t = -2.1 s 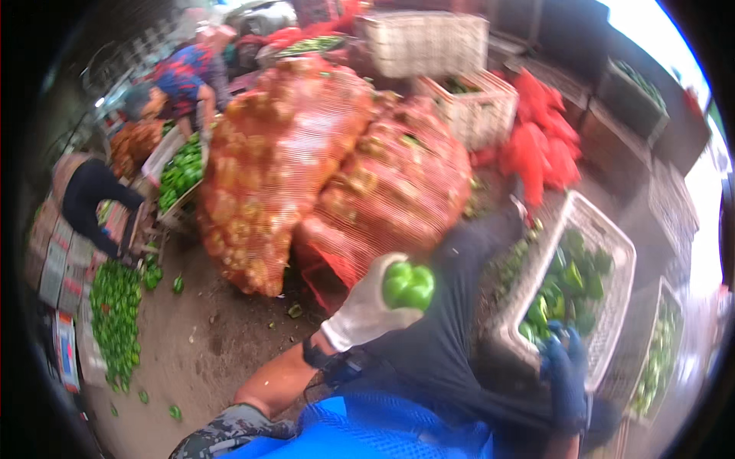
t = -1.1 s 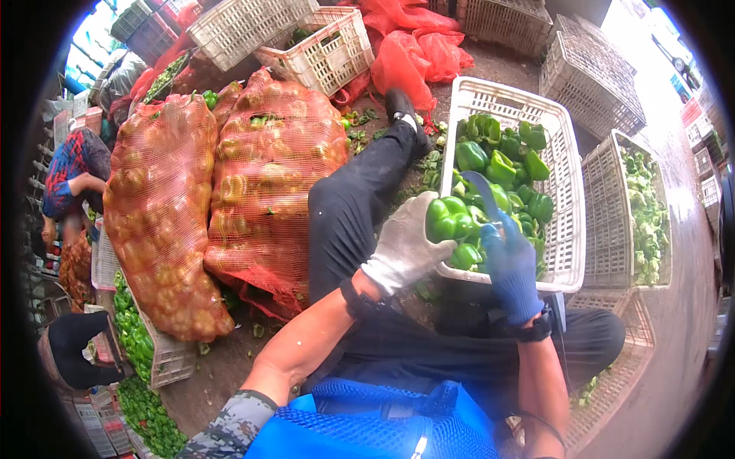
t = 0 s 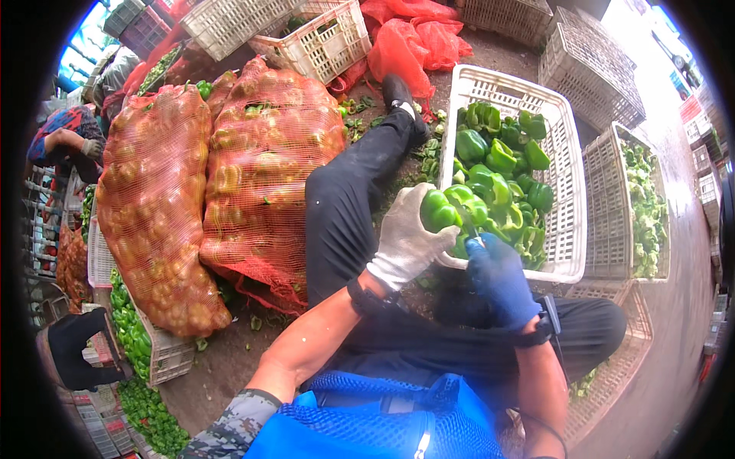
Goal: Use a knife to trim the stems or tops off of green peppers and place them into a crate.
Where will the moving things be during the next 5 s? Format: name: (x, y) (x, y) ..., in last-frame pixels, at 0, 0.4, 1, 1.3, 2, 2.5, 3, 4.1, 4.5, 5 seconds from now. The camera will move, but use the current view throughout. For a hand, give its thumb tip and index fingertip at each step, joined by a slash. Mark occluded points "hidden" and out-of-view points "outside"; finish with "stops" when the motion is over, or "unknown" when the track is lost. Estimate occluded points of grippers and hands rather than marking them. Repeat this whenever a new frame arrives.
curved knife: (475, 229) (510, 202) (530, 207) (551, 202) (495, 223) (500, 220) (514, 210) (548, 201) (552, 196) (540, 198)
green bell pepper: (451, 210) (464, 215) (470, 216) (458, 213) (479, 250) (484, 246) (492, 230) (523, 222) (519, 212) (519, 213)
left hand: (454, 230)/(437, 192) (460, 233)/(445, 192) (465, 239)/(458, 193) (446, 207)/(467, 198) (481, 231)/(477, 239) (484, 217)/(488, 226) (492, 205)/(490, 212) (524, 222)/(520, 211) (515, 196)/(519, 199) (516, 216)/(512, 208)
right hand: (473, 248)/(475, 247) (492, 232)/(509, 214) (524, 213)/(520, 217) (532, 216)/(540, 209) (492, 271)/(484, 250) (494, 258)/(498, 271) (497, 253)/(496, 256) (522, 228)/(526, 218) (530, 214)/(528, 219) (518, 220)/(516, 212)

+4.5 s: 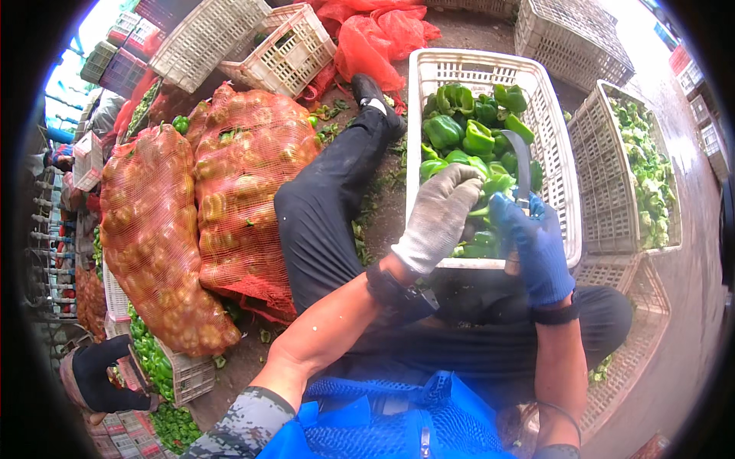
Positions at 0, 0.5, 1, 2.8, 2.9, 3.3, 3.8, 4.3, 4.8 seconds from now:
curved knife: (524, 178) (510, 181) (529, 188) hidden hidden hidden hidden (437, 217) (452, 226)
green bell pepper: hidden hidden hidden hidden hidden (281, 331) (250, 296) (406, 218) (426, 221)
left hand: (479, 184)/(486, 186) (487, 205)/(482, 196) (487, 193)/(486, 199) (332, 279)/(331, 275) (330, 283)/(329, 279) (272, 329)/(282, 319) (253, 321)/(256, 272) (419, 237)/(398, 201) (438, 241)/(414, 201)
right hand: (498, 202)/(499, 207) (486, 211)/(487, 200) (525, 193)/(510, 193) unknown

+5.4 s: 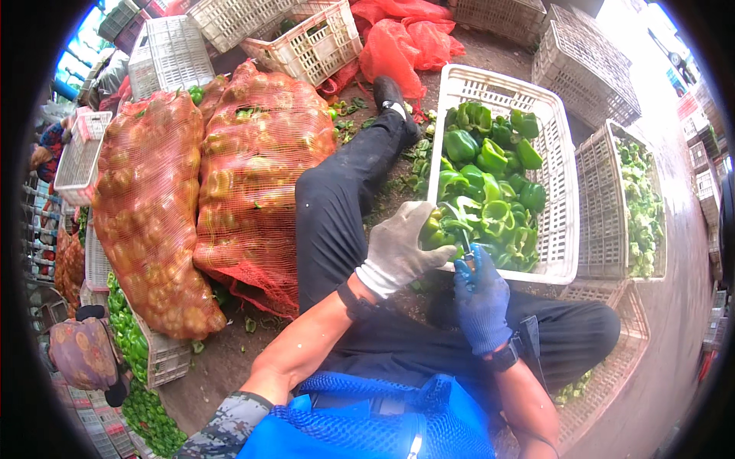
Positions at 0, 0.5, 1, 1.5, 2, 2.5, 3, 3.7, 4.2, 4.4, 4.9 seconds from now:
curved knife: (464, 239) (462, 237) (456, 237) (455, 238) (462, 234) (475, 240) (481, 198) (474, 191) (484, 183) (454, 193) (441, 211)
green bell pepper: (446, 231) (444, 227) (439, 222) (440, 218) (444, 214) (453, 217) (441, 219) (387, 193) (412, 232) (415, 240) (440, 251)
left hand: (453, 251)/(435, 206) (453, 250)/(434, 205) (449, 239)/(427, 201) (450, 241)/(430, 203) (449, 233)/(430, 200) (456, 236)/(446, 200) (447, 246)/(435, 205) (381, 193)/(391, 186) (403, 233)/(415, 214) (399, 222)/(433, 226) (431, 227)/(454, 243)
right hand: (460, 268)/(474, 246) (459, 261)/(475, 240) (449, 252)/(462, 246) (451, 256)/(464, 251) (459, 255)/(467, 241) (462, 269)/(467, 250) (467, 233)/(484, 212) (471, 215)/(473, 217) (473, 219)/(473, 211) (447, 239)/(456, 203) (447, 259)/(460, 205)

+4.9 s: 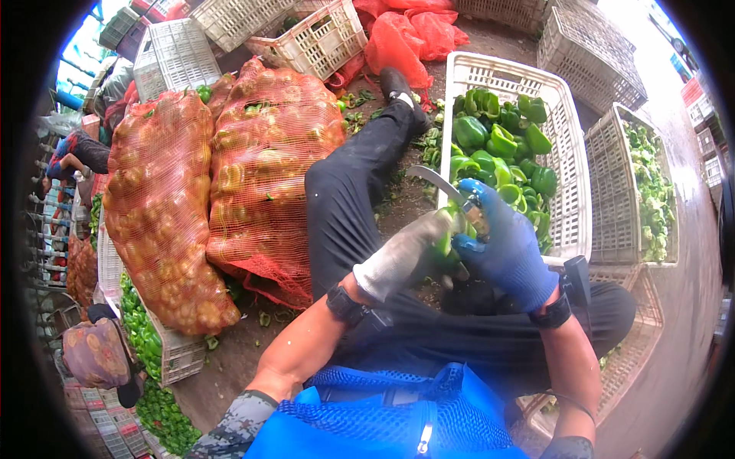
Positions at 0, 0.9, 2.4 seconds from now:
curved knife: (451, 192) (497, 186) (669, 263)
green bell pepper: (451, 232) (468, 254) hidden
left hand: (442, 207)/(466, 224) (466, 285)/(481, 261) (419, 268)/(420, 257)
right hand: (459, 240)/(470, 185) (498, 226)/(484, 220) (660, 266)/(657, 251)

